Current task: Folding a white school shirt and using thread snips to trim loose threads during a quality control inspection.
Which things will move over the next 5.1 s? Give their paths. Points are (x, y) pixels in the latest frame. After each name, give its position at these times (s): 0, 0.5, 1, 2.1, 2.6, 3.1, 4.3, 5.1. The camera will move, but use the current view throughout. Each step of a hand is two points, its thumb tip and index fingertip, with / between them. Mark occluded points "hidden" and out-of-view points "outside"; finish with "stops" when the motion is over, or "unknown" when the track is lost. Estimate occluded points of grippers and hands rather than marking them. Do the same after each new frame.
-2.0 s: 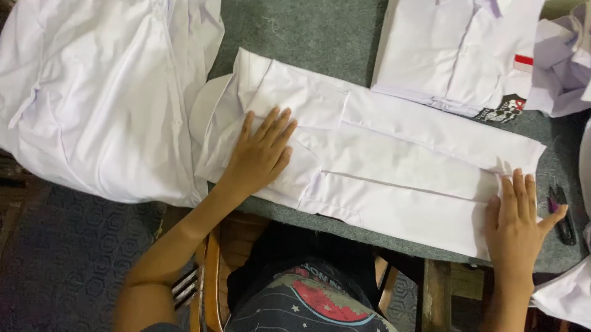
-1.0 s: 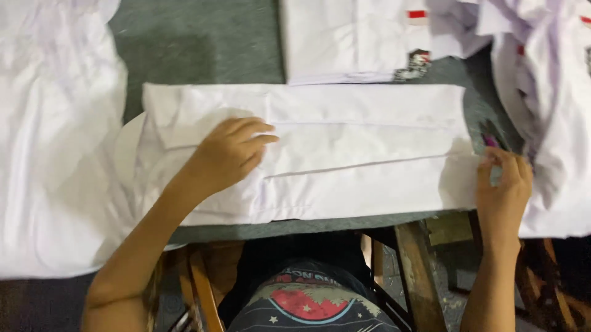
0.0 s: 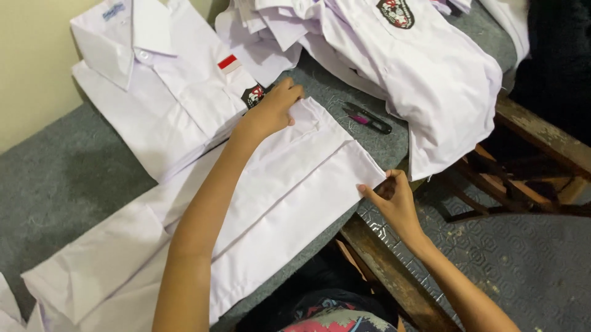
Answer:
white school shirt with badge: (217, 226) (215, 226) (200, 235) (191, 233) (188, 240) (186, 244) (183, 253) (186, 253)
left hand: (293, 126)/(299, 102) (290, 120)/(296, 111) (246, 139)/(277, 136) (265, 136)/(271, 122) (290, 164)/(288, 130) (277, 163)/(272, 127) (248, 169)/(248, 161) (272, 138)/(265, 137)
right hand: (360, 187)/(382, 178) (349, 188)/(356, 182) (344, 211)/(342, 199) (321, 234)/(308, 217) (286, 208)/(283, 179) (310, 235)/(304, 208) (274, 203)/(279, 199) (310, 135)/(314, 134)

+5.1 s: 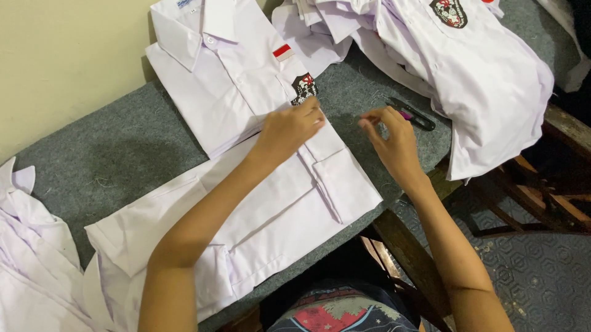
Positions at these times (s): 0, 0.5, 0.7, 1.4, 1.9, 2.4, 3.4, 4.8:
white school shirt with badge: (238, 217) (236, 221) (238, 219) (236, 221) (236, 221) (236, 221) (236, 221) (207, 228)
left hand: (321, 121)/(315, 119) (335, 121)/(359, 106) (320, 138)/(329, 117) (319, 141)/(322, 113) (321, 141)/(323, 113) (320, 140)/(322, 113) (319, 140)/(323, 113) (166, 201)/(185, 187)
right hand: (359, 121)/(363, 120) (340, 146)/(338, 144) (325, 163)/(323, 156) (349, 146)/(344, 129) (337, 199)/(331, 166) (417, 223)/(408, 215) (366, 218)/(357, 186) (222, 286)/(207, 281)

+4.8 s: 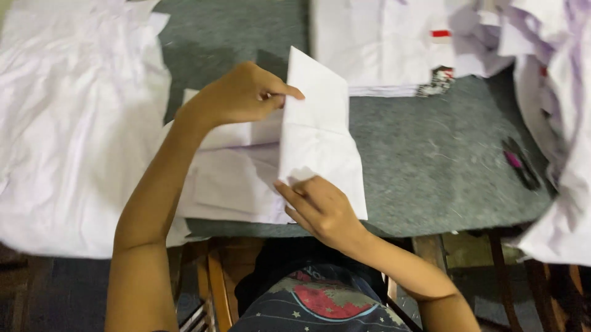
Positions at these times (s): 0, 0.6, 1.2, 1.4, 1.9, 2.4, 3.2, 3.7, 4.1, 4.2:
white school shirt with badge: (286, 148) (244, 151) (244, 154) (241, 154) (237, 153) (239, 148) (345, 160) stops
left hand: (280, 102)/(300, 100) (194, 118)/(193, 99) (194, 126)/(193, 110) (188, 127)/(179, 107) (183, 181)/(170, 197) (184, 182)/(184, 182) (293, 111)/(280, 99) (266, 174)/(274, 187) (273, 199)/(271, 201) (279, 207)/(274, 207)
right hand: (288, 197)/(281, 185) (195, 201)/(183, 196) (192, 206)/(174, 202) (190, 220)/(168, 208) (256, 80)/(262, 72) (250, 101)/(272, 101) (396, 168)/(398, 175) (418, 188)/(412, 196) (408, 200)/(408, 196) (410, 199)/(417, 196)

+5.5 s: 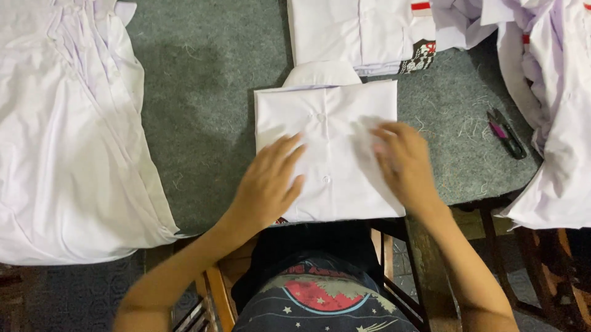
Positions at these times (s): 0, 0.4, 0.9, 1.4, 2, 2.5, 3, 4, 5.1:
left hand: (303, 175)/(307, 146) (315, 147)/(311, 111) (306, 140)/(305, 111) (274, 99)/(266, 98) (272, 105)/(258, 97) (313, 116)/(321, 90) (311, 119)/(320, 91) (312, 118)/(322, 91) (276, 110)/(259, 100)
right hand: (375, 147)/(372, 131) (327, 135)/(327, 103) (346, 120)/(338, 109) (377, 85)/(383, 87) (374, 96)/(380, 89) (330, 126)/(330, 106) (319, 201)/(307, 172) (321, 182)/(322, 148) (372, 165)/(371, 139)

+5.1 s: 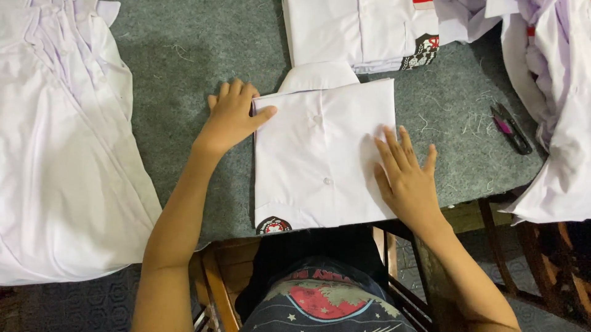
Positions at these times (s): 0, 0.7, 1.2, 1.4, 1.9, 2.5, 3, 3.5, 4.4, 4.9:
white school shirt with badge: (325, 152) (320, 196) (305, 140) (324, 141) (340, 148) (324, 157) (321, 150) stops
left hand: (274, 112)/(255, 102) (312, 94)/(302, 76) (366, 52)/(360, 59) (366, 52)/(365, 60) (252, 115)/(242, 122) (261, 135)/(242, 127) (262, 123)/(234, 76) (253, 91)/(247, 93) (252, 83)/(252, 88) (248, 84)/(251, 87)
right hand: (377, 166)/(375, 140) (334, 118)/(289, 103) (351, 99)/(322, 99) (367, 94)/(342, 98) (426, 91)/(393, 104) (373, 144)/(384, 121) (374, 85)/(379, 71) (363, 86)/(366, 81) (369, 72)/(371, 70) (369, 77)/(371, 70)

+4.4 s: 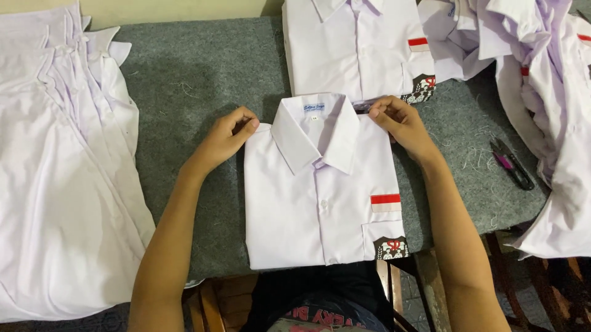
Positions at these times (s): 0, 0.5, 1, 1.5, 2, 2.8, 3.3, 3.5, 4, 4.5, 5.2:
left hand: (257, 122)/(257, 126) (254, 123)/(256, 126) (249, 130)/(252, 120) (255, 141)/(248, 131) (249, 136)/(245, 133) (300, 155)/(309, 130) (312, 169)/(321, 138) (311, 169)/(320, 138) (293, 147)/(297, 115) (277, 137)/(272, 109) (323, 178)/(338, 149)
right hand: (372, 110)/(373, 108) (371, 114)/(373, 108) (376, 118)/(376, 109) (375, 129)/(378, 120) (376, 127)/(381, 115) (363, 136)/(358, 121) (344, 178)/(355, 150) (359, 173)/(365, 147) (345, 154)/(359, 124) (256, 279)/(241, 235) (345, 221)/(343, 187)

